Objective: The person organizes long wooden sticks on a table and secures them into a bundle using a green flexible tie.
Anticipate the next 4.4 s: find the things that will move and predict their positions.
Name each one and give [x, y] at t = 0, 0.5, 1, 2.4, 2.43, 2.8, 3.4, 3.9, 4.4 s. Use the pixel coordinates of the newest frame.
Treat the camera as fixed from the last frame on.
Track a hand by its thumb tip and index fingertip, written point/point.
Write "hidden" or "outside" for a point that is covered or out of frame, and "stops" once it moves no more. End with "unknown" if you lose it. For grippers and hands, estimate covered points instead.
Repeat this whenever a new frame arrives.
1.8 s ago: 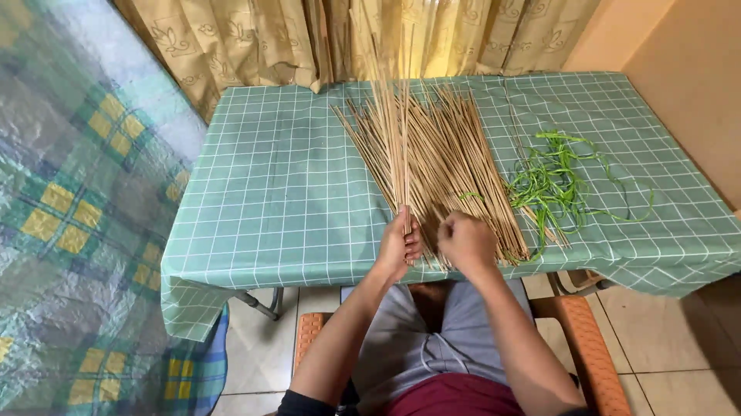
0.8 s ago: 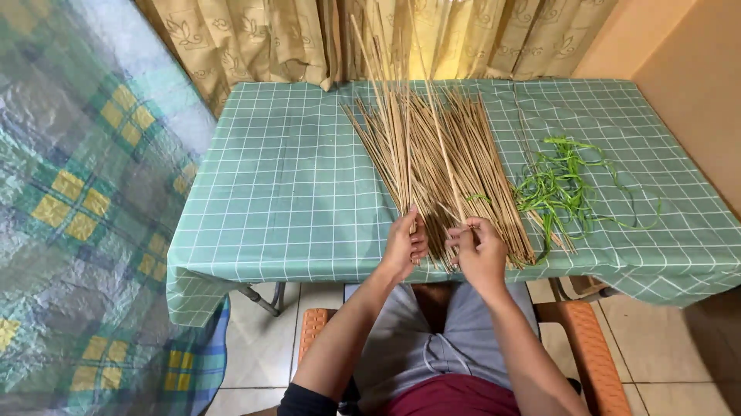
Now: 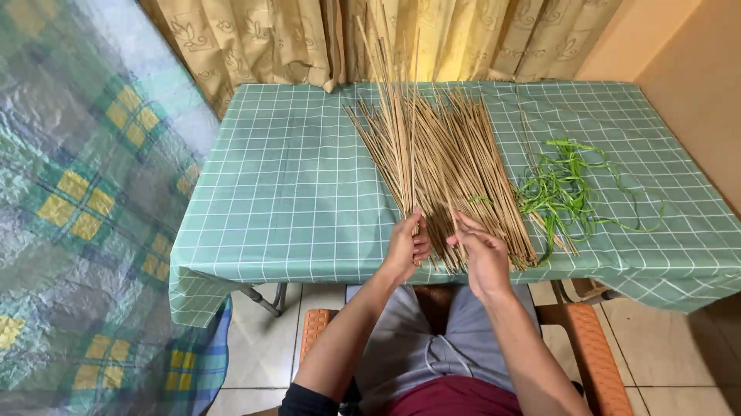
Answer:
bundle of long wooden sticks: [402, 136] [401, 138] [404, 137] [401, 116] [399, 116] [387, 117] [430, 117] [414, 111] [385, 112]
long wooden stick: [441, 162] [473, 140] [490, 133] hidden hidden hidden hidden hidden hidden
long wooden stick: hidden hidden hidden hidden hidden hidden [469, 152] [453, 133] hidden
left hand: [419, 209]/[423, 225] [420, 210]/[421, 225] [424, 211]/[424, 223] [407, 194]/[424, 218] [405, 194]/[421, 218] [398, 194]/[414, 217] [451, 193]/[455, 210] [464, 189]/[464, 206] [451, 181]/[458, 218]
right hand: [460, 232]/[453, 239] [467, 227]/[465, 232] [466, 224]/[460, 221] [451, 242]/[454, 246] [458, 238]/[461, 242] [480, 228]/[484, 232] [493, 225]/[490, 224] [463, 245]/[463, 235] [508, 216]/[512, 204]

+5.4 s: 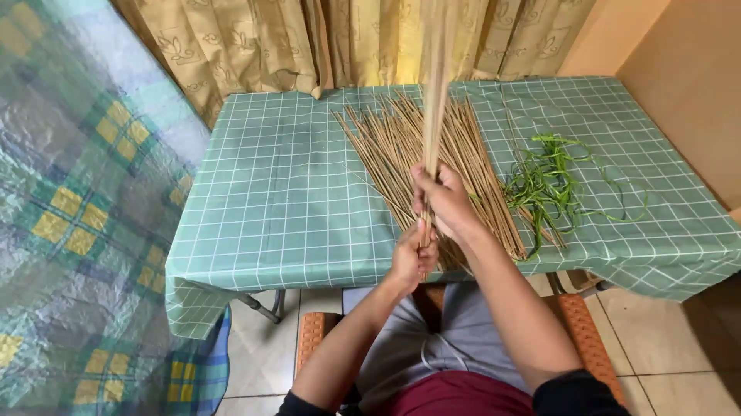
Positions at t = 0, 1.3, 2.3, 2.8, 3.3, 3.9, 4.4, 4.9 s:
bundle of long wooden sticks: [433, 121] [386, 117] [429, 109] [360, 109] [371, 127] [406, 121] [364, 130] [380, 124]
left hand: [420, 217]/[434, 235] [395, 204]/[411, 226] [444, 169]/[452, 186] [387, 157]/[394, 172] [373, 188]/[402, 215] [412, 187]/[444, 212] [380, 197]/[398, 218] [387, 197]/[405, 220]
right hand: [415, 164]/[414, 173] [482, 215]/[479, 206] [449, 221]/[448, 203] [441, 246]/[444, 236] [437, 195]/[437, 190] [442, 242]/[441, 239] [486, 225]/[493, 218] [500, 217]/[499, 216]

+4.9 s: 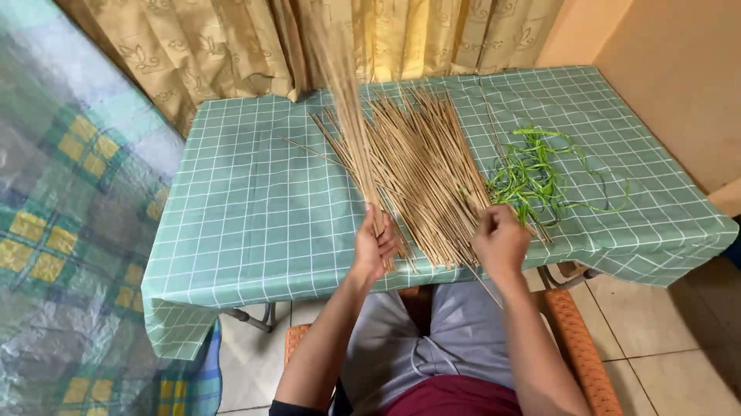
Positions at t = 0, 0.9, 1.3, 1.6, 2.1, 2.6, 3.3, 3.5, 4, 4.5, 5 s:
bundle of long wooden sticks: [354, 129] [372, 122] [365, 134] [378, 137] [400, 123] [426, 124] [364, 126] [363, 125] [361, 125] [374, 130] [410, 129]
left hand: [367, 204]/[387, 226] [412, 189]/[421, 218] [411, 204]/[433, 235] [398, 217]/[426, 245] [403, 241]/[421, 253] [405, 228]/[422, 260] [369, 214]/[394, 242] [370, 211]/[395, 240] [368, 212]/[405, 225] [393, 218]/[403, 242] [415, 239]/[413, 246]
right hand: [482, 217]/[481, 216] [431, 257]/[430, 267] [442, 264]/[434, 250] [426, 259]/[421, 255] [395, 181]/[387, 177] [412, 165]/[402, 180] [445, 220]/[441, 221] [464, 207]/[459, 206] [437, 227]/[432, 225] [398, 262]/[398, 260] [396, 218]/[437, 175]

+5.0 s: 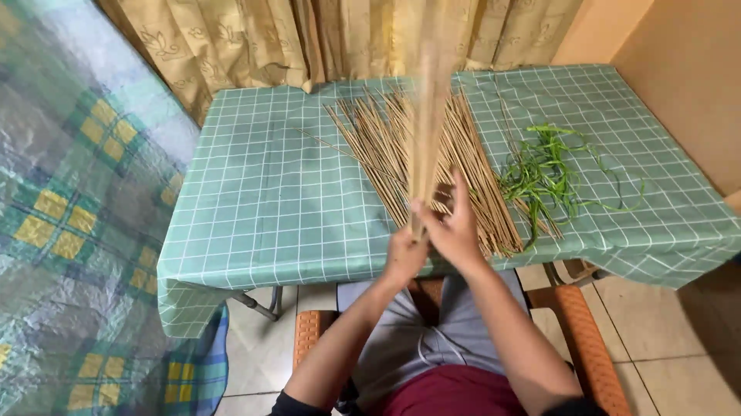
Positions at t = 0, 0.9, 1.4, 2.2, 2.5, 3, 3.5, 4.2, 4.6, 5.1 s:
bundle of long wooden sticks: [426, 121] [375, 117] [369, 117] [370, 118] [338, 125] [318, 131] [323, 128] [373, 124] [338, 128] [367, 128]
left hand: [426, 231]/[424, 238] [379, 196]/[409, 222] [375, 197]/[406, 223] [408, 204]/[412, 228] [390, 196]/[399, 216] [377, 193]/[381, 226] [385, 198]/[382, 224] [417, 219]/[413, 227] [382, 197]/[398, 224] [409, 204]/[412, 233]
right hand: [411, 206]/[453, 165] [433, 184]/[431, 182] [454, 196]/[450, 196] [407, 254]/[409, 249] [404, 274]/[416, 261] [404, 285]/[425, 257] [458, 229]/[457, 208] [413, 255]/[412, 251] [406, 288]/[416, 266] [426, 275]/[436, 269]

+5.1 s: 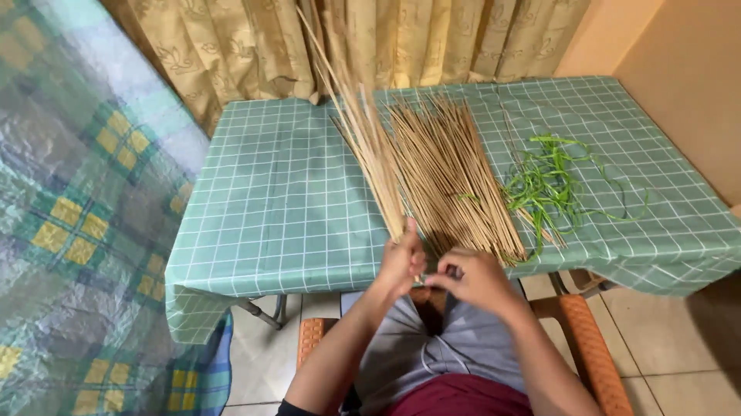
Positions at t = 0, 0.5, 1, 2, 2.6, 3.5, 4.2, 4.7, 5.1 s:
bundle of long wooden sticks: [370, 139] [364, 139] [364, 135] [382, 131] [361, 126] [370, 135] [355, 135] [367, 138] [365, 131]
left hand: [412, 212]/[414, 242] [411, 217]/[410, 242] [408, 210]/[406, 234] [434, 233]/[439, 250] [419, 222]/[409, 246] [420, 221]/[425, 239] [423, 221]/[414, 254] [415, 214]/[408, 249] [411, 210]/[404, 245]
right hand: [429, 283]/[439, 278] [451, 233]/[450, 230] [452, 237]/[446, 237] [434, 258]/[426, 247] [492, 227]/[492, 232] [426, 256]/[423, 263] [464, 228]/[469, 222] [483, 230]/[482, 230] [502, 225]/[506, 200]

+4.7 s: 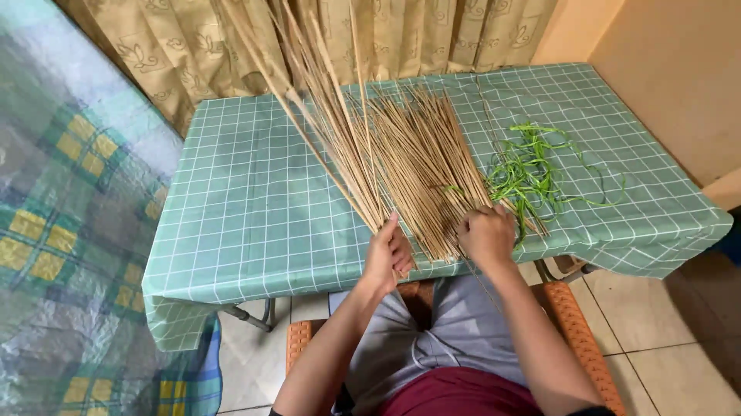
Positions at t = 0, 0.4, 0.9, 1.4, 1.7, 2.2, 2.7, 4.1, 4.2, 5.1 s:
bundle of long wooden sticks: [343, 136] [341, 129] [342, 126] [423, 121] [419, 125] [359, 121] [348, 119] [348, 118] [354, 120] [380, 126]
long wooden stick: hidden [456, 156] [370, 152] hidden hidden hidden hidden hidden hidden hidden
left hand: [396, 213]/[391, 248] [391, 209]/[386, 245] [401, 223]/[390, 231] [434, 251]/[425, 264] [432, 244]/[433, 239] [361, 204]/[400, 234] [356, 203]/[383, 235] [376, 203]/[390, 206] [380, 204]/[392, 204] [407, 214]/[405, 228]
right hand: [465, 224]/[465, 224] [483, 219]/[486, 194] [396, 262]/[399, 252] [402, 164]/[410, 159] [405, 153]/[400, 147] [423, 196]/[421, 195] [432, 234]/[432, 225] [398, 243]/[398, 222] [394, 242]/[391, 222] [405, 244]/[403, 233]

